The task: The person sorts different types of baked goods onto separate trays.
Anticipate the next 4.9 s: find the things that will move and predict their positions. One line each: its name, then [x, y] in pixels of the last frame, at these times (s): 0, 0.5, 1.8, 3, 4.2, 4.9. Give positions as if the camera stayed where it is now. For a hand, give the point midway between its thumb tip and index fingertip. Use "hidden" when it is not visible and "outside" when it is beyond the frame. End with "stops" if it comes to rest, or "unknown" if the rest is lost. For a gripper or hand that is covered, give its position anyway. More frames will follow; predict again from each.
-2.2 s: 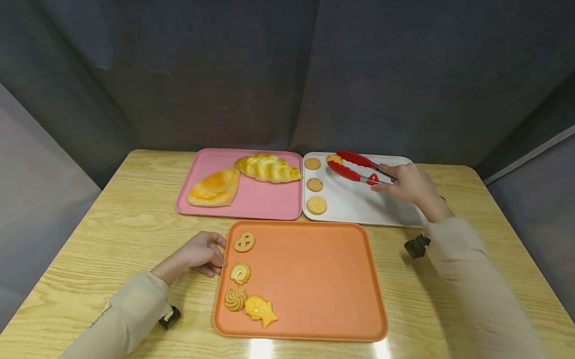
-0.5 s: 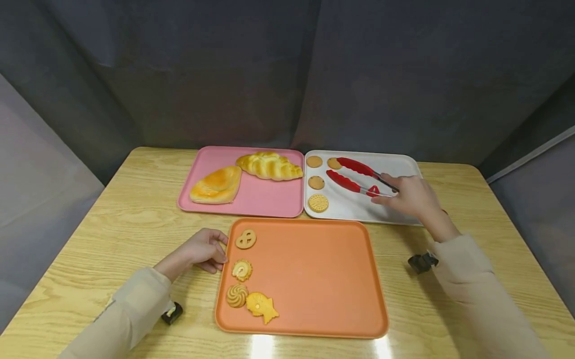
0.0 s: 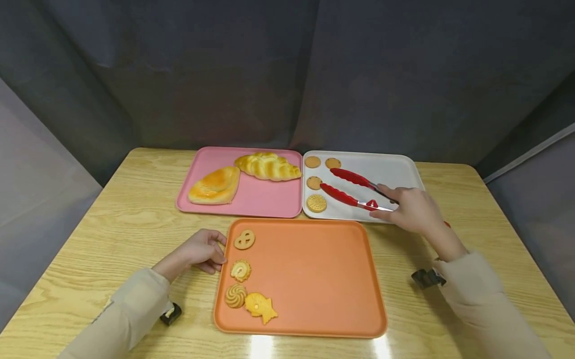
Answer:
red-tipped metal tongs: [370, 195] [364, 210] [338, 256] [323, 287] [318, 291] [329, 276]
fish-shaped cookie: [261, 307] [261, 307] [261, 307] [261, 307] [265, 305] [277, 281]
right hand: [381, 200] [374, 214] [349, 259] [336, 285] [329, 289] [342, 274]

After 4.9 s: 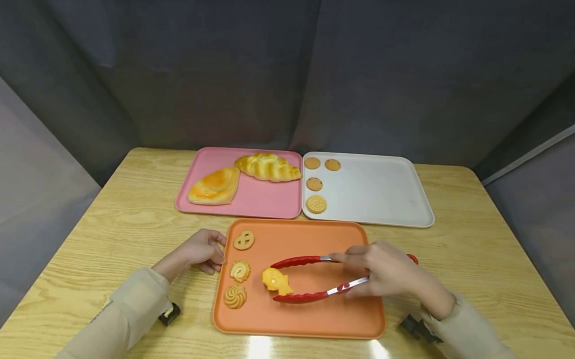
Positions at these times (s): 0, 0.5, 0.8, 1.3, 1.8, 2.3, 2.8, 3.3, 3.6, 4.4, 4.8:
red-tipped metal tongs: [329, 276] [342, 257] [347, 249] [359, 229] [369, 211] [374, 194] [377, 189] [376, 190] [374, 190] [358, 206] [335, 215]
fish-shaped cookie: [277, 281] [291, 254] [294, 242] [307, 216] [322, 194] [331, 177] [337, 174] [338, 176] stops
right hand: [341, 275] [356, 259] [363, 251] [373, 235] [382, 216] [387, 200] [390, 194] [387, 194] [385, 194] [367, 211] [347, 218]

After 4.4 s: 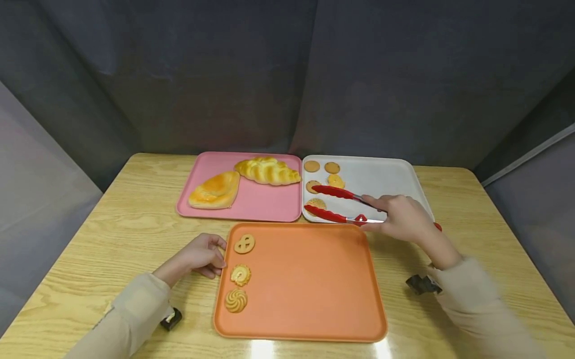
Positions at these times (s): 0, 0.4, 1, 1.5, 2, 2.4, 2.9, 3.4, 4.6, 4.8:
red-tipped metal tongs: [358, 208] [335, 217] [305, 229] [292, 234] [289, 238] [313, 231] [359, 219] [379, 213] [331, 244] [319, 252]
pretzel-shaped cookie: [244, 244] [244, 244] [244, 244] [244, 244] [248, 242] [268, 230] [314, 210] [338, 203] stops
right hand: [367, 213] [346, 221] [318, 231] [303, 235] [301, 239] [325, 233] [368, 224] [389, 219] [343, 245] [330, 253]

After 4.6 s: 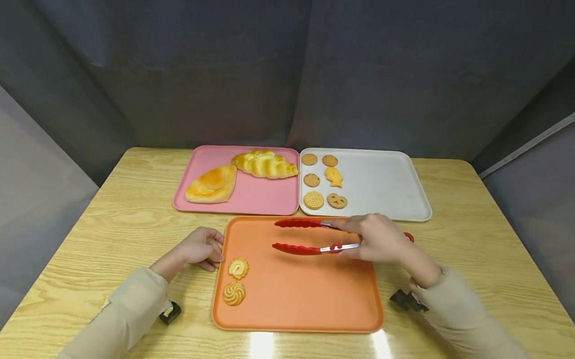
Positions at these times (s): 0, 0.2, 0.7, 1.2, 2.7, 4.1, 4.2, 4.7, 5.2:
red-tipped metal tongs: [329, 237] [316, 246] [296, 254] [288, 257] [320, 235] [383, 189] [385, 186] [386, 173] [384, 175]
pale scalloped cookie: [238, 268] [238, 268] [238, 268] [238, 268] [268, 237] [335, 175] [341, 173] [352, 160] [351, 162]
right hand: [341, 239] [327, 246] [307, 255] [299, 257] [332, 237] [394, 193] [397, 191] [396, 180] [393, 180]

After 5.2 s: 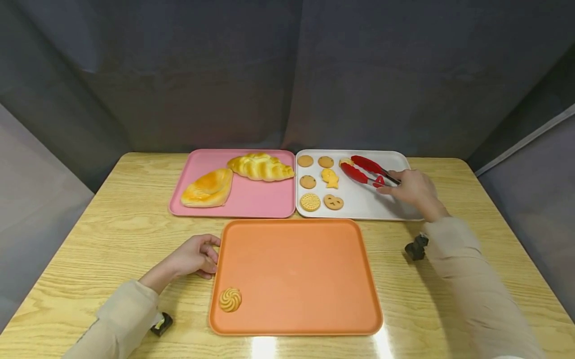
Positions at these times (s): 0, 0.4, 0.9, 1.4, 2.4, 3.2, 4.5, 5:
red-tipped metal tongs: [379, 176] [382, 176] [368, 197] [349, 220] [289, 279] [276, 284] [329, 241] [358, 221]
swirl butter cookie: [230, 299] [230, 299] [230, 299] [230, 299] [230, 299] [230, 296] [281, 236] [310, 208]
right hand: [389, 180] [392, 182] [378, 201] [359, 225] [301, 278] [289, 282] [341, 243] [370, 226]

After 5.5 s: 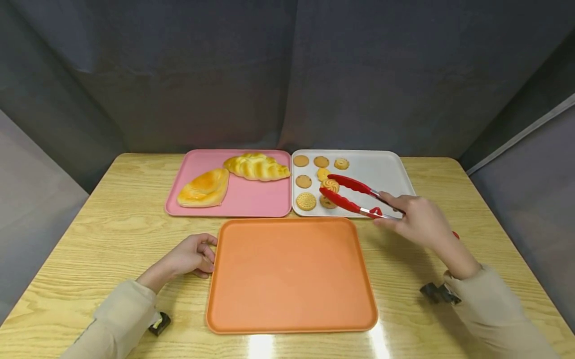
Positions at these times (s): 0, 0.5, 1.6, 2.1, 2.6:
red-tipped metal tongs: [372, 202] [380, 192] [405, 210] [424, 250] [419, 261]
swirl butter cookie: [330, 186] [347, 176] stops
right hand: [382, 208] [392, 196] [414, 215] [433, 254] [429, 272]

